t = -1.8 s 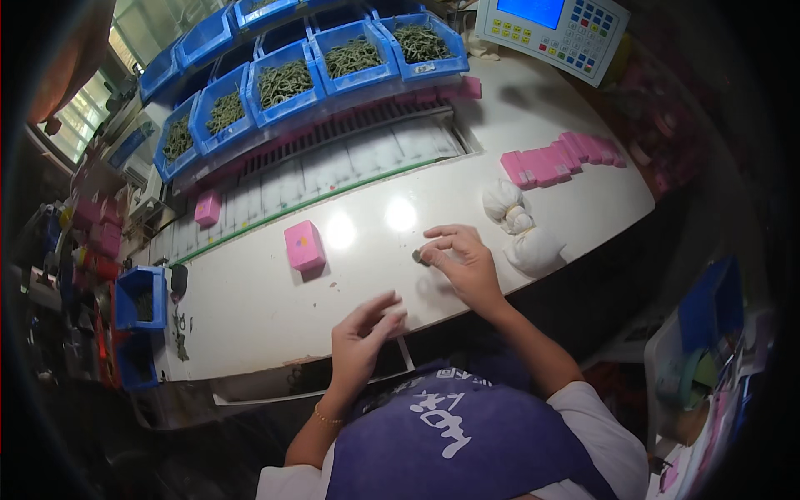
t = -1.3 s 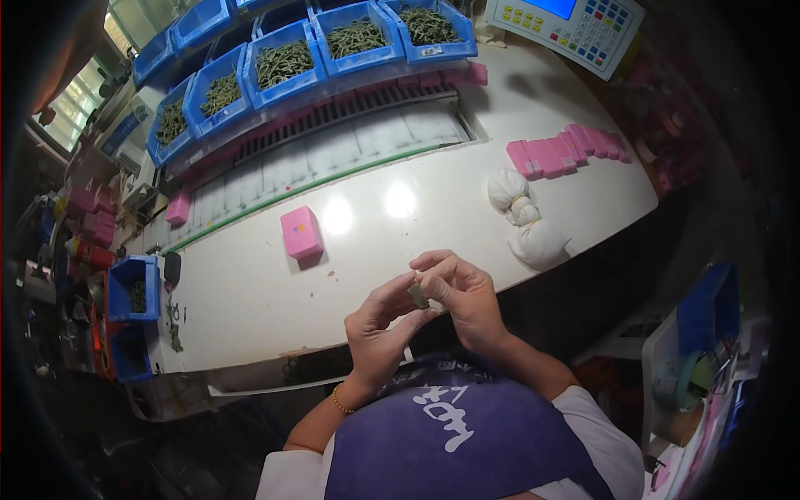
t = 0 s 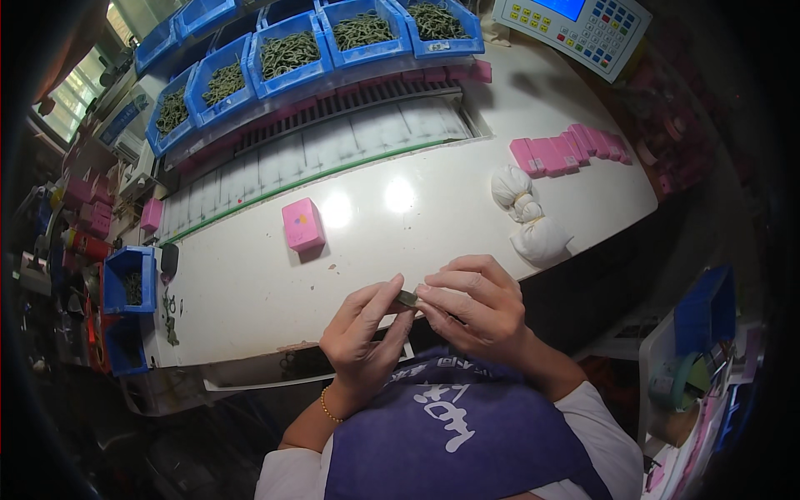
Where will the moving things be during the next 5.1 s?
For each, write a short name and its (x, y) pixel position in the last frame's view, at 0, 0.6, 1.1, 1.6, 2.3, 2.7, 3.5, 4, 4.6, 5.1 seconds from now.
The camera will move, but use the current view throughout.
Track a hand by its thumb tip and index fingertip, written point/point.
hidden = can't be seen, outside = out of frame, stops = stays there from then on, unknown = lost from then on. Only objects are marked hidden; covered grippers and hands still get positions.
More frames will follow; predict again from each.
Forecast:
green wax ring: (406, 300) (409, 299) (410, 297) (420, 304) (422, 306) (424, 309) (415, 303) (400, 298) (385, 302) (392, 308)
left hand: (405, 308)/(400, 277) (409, 309)/(402, 279) (412, 311)/(404, 278) (416, 316)/(416, 286) (418, 316)/(420, 291) (421, 316)/(422, 291) (419, 319)/(411, 286) (397, 307)/(395, 284) (377, 307)/(380, 290) (386, 313)/(389, 296)
right hand: (428, 305)/(427, 289) (432, 301)/(431, 287) (451, 292)/(442, 275) (435, 311)/(420, 278) (432, 321)/(409, 288) (437, 321)/(410, 296) (443, 311)/(437, 298) (437, 284)/(436, 277) (410, 314)/(396, 287) (408, 321)/(394, 293)

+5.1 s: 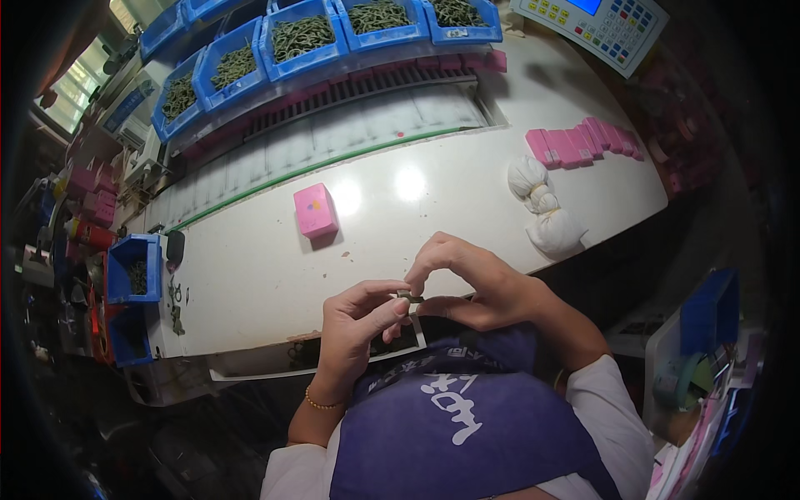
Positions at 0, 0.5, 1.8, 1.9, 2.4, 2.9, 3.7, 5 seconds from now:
green wax ring: (409, 297) (411, 296) (412, 295) (412, 295) (409, 301) (406, 290) (377, 286) (396, 303)
left hand: (402, 302)/(405, 284) (403, 300)/(408, 282) (403, 299)/(408, 283) (404, 299)/(408, 283) (394, 288)/(408, 284) (394, 292)/(402, 293) (373, 296)/(386, 290) (376, 295)/(389, 309)
right hand: (425, 311)/(413, 282) (427, 308)/(415, 275) (426, 307)/(400, 266) (427, 307)/(401, 263) (422, 289)/(416, 276) (423, 303)/(416, 278) (421, 271)/(416, 258) (411, 302)/(393, 291)

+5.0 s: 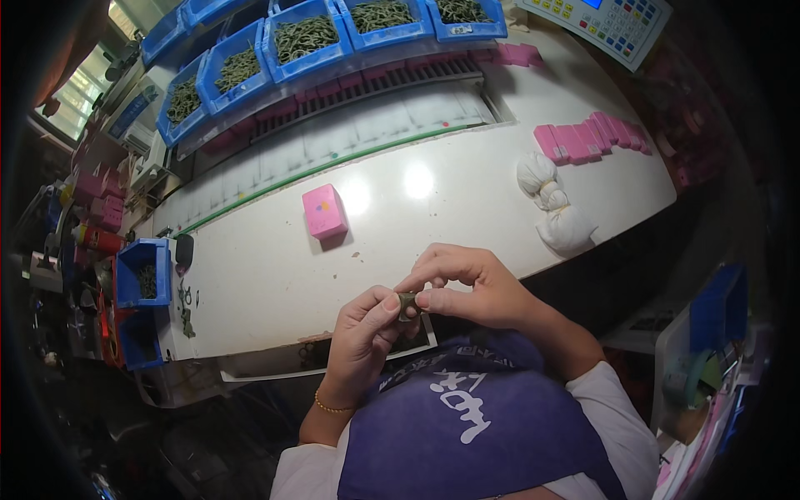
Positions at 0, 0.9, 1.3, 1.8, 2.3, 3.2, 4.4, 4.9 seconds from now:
left hand: (386, 296)/(400, 310) (392, 292)/(404, 307) (388, 291)/(401, 310) (394, 295)/(403, 309) (393, 293)/(403, 309) (390, 289)/(409, 302) (384, 288)/(400, 291) (385, 285)/(404, 292)
right hand: (421, 303)/(403, 292) (418, 295)/(407, 291) (424, 296)/(416, 292) (423, 303)/(415, 293) (426, 303)/(416, 291) (411, 297)/(396, 276) (420, 307)/(413, 273) (432, 297)/(420, 268)

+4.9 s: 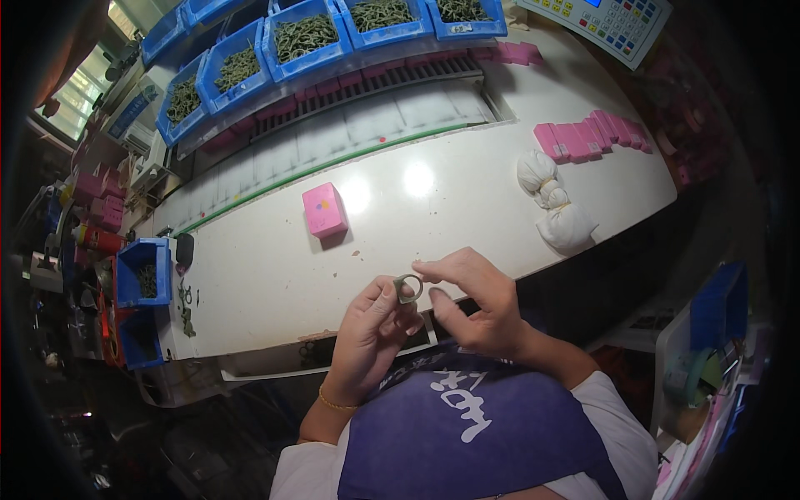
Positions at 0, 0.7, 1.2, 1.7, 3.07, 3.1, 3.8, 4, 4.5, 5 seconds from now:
green wax ring: (408, 287) (405, 290) (398, 291) (383, 287) (279, 12) (281, 11) hidden hidden hidden hidden
pink rubber mold block: (325, 211) (325, 211) (325, 211) (325, 211) (325, 211) (325, 211) (325, 211) (328, 205) (393, 252) (400, 262)
white desk drawer: (322, 355) (322, 355) (322, 355) (305, 364) hidden hidden hidden hidden hidden hidden
left hand: (386, 283)/(405, 290) (387, 285)/(413, 269) (367, 282)/(414, 268) (366, 290)/(387, 268) (293, 15)/(281, 15) (295, 13)/(283, 15) (306, 143)/(289, 134) (344, 212)/(310, 190) (408, 273)/(380, 234) (419, 281)/(399, 244)
right hand: (433, 296)/(422, 267) (426, 305)/(421, 287) (451, 269)/(454, 254) (388, 340)/(370, 320) (379, 193)/(365, 195) (379, 194)/(364, 196) (381, 161)/(365, 161) (382, 165)/(370, 162) (410, 270)/(398, 229) (418, 262)/(398, 241)

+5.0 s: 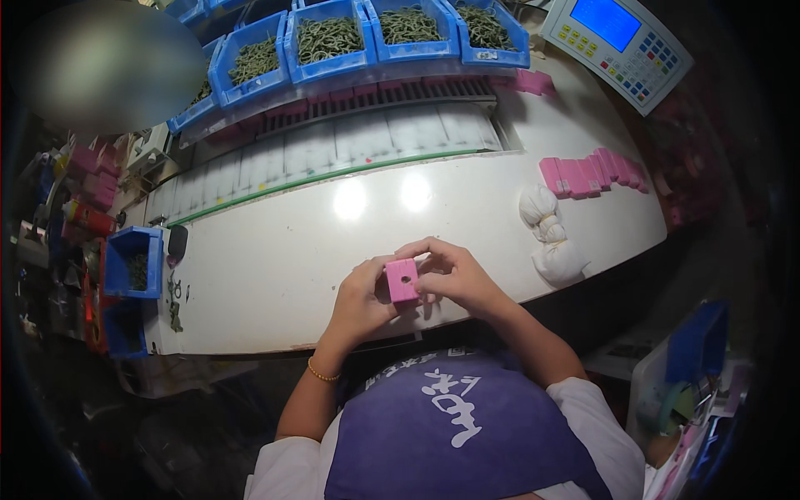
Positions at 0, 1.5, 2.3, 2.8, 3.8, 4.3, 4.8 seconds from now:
right hand: (417, 282)/(399, 258) (414, 259)/(403, 260) (416, 283)/(401, 258) (457, 257)/(450, 254) (417, 298)/(418, 255) (418, 295)/(416, 260) (412, 289)/(407, 253)

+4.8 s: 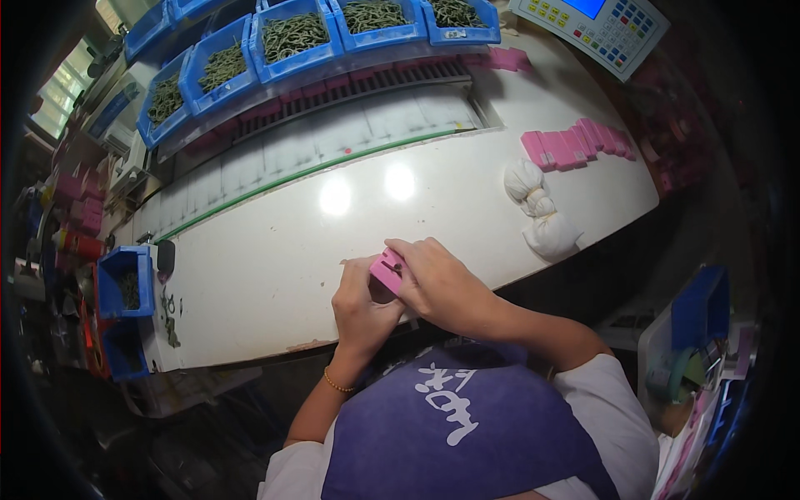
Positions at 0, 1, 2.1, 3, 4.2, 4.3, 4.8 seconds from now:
pink rubber mold block: (389, 272) (394, 280) (386, 294) stops
left hand: (404, 285)/(384, 261) (379, 276)/(380, 270) (384, 309)/(383, 285) (375, 310)/(380, 296) (371, 316)/(380, 301) stops
right hand: (400, 279)/(392, 243) (402, 286)/(393, 242) (395, 298)/(377, 273) (395, 307)/(385, 287) (392, 296)/(369, 279) (392, 293)/(367, 271) (390, 289)/(367, 265)

